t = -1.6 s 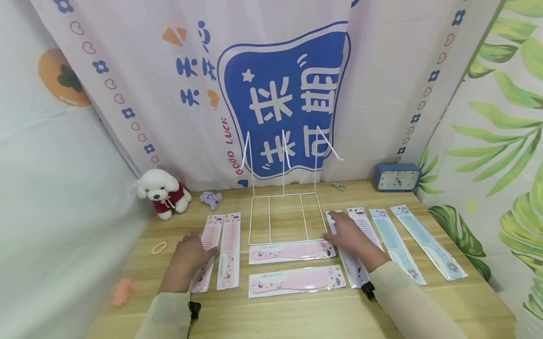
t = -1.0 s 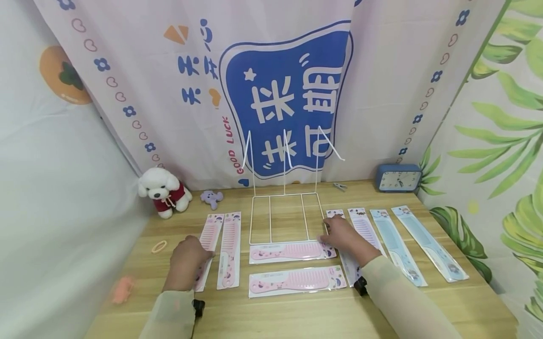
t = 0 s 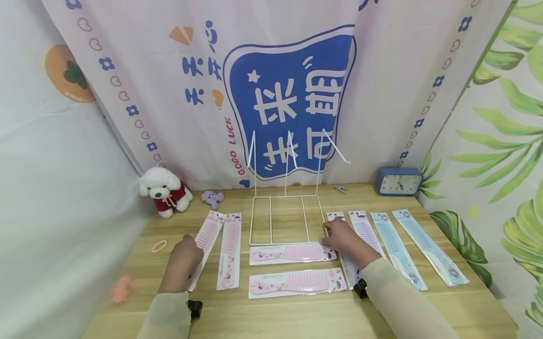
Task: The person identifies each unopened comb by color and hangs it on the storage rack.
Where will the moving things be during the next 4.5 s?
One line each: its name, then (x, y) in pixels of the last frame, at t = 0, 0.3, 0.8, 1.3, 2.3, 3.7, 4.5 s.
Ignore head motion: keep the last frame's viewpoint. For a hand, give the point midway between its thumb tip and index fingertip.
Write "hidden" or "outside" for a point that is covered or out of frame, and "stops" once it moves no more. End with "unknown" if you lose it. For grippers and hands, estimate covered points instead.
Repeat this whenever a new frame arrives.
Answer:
packaged pink comb: (203, 249) (204, 240) (222, 213) (235, 207) (240, 197) (254, 171) (254, 170)
left hand: (184, 243) (187, 234) (207, 215) (219, 211) (226, 200) (241, 179) (242, 180)

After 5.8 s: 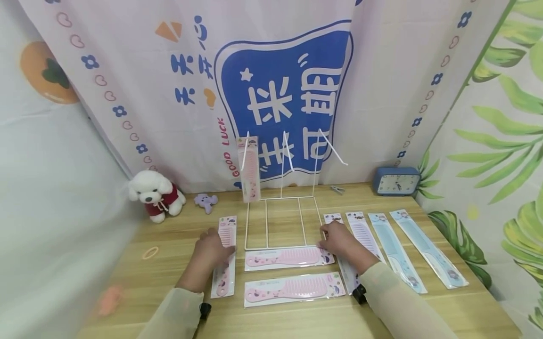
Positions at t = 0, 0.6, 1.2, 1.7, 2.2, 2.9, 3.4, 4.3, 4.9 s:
packaged pink comb: (225, 256) (208, 255) (212, 252) (216, 247) (223, 222) (242, 212) (244, 211) (250, 187) (250, 178)
left hand: (216, 240) (193, 247) (197, 249) (204, 239) (209, 225) (227, 216) (229, 214) (234, 186) (237, 182)

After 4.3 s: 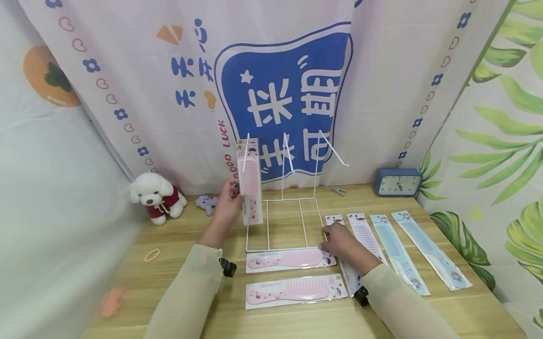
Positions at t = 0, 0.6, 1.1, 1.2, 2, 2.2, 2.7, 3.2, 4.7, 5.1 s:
packaged pink comb: (250, 188) (251, 179) (252, 175) (251, 175) (251, 170) stops
packaged pink comb: (295, 291) (295, 291) (295, 291) (295, 291) (295, 291) (295, 291) (294, 291) (292, 294) (245, 216) (245, 215)
left hand: (235, 188) (237, 183) (237, 186) (236, 188) (272, 265) (274, 288) (269, 295) (267, 297) (234, 231) (234, 230)

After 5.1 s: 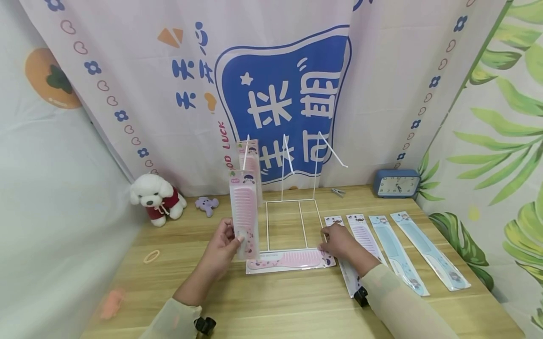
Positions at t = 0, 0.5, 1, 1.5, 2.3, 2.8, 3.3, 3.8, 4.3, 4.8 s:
packaged pink comb: (245, 216) (248, 213) (248, 198) (250, 187) (250, 178) stops
packaged pink comb: (290, 260) (290, 260) (290, 260) (290, 260) (290, 260) (290, 260) (290, 260) (290, 260) (288, 269) (289, 272)
left hand: (234, 231) (235, 224) (234, 207) (236, 198) (235, 198) (244, 217) (265, 266) (263, 268) (261, 274) (260, 273)

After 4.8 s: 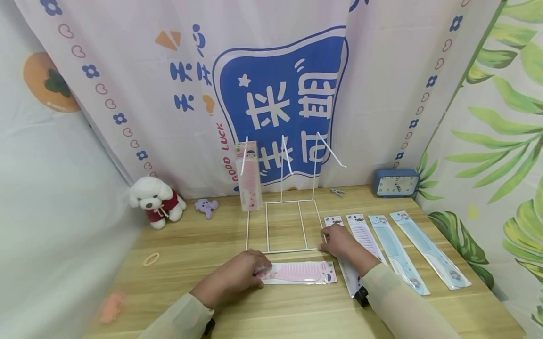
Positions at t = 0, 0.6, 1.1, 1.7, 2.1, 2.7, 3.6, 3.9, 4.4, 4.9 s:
packaged pink comb: (289, 273) (286, 278) (286, 251) (258, 221) (248, 213) (247, 212) (248, 194) (248, 188) (249, 183) (247, 181)
left hand: (260, 275) (261, 279) (258, 258) (246, 236) (240, 231) (238, 228) (237, 207) (237, 204) (238, 204) (236, 216)

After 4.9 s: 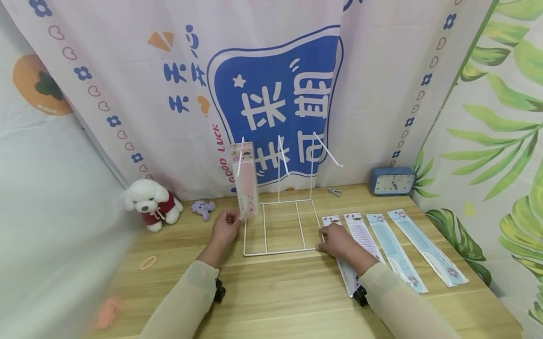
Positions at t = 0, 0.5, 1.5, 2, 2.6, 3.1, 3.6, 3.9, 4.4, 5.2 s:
packaged blue comb: (426, 248) (426, 248) (426, 248) (426, 248) (426, 248) (426, 245) (426, 245) (422, 239) (393, 209) (310, 217)
left hand: (233, 218) (243, 241) stops
right hand: (310, 242) (310, 242) (311, 245) (310, 238) (375, 227) (420, 239) (421, 244) (425, 235) (397, 214) (312, 226)

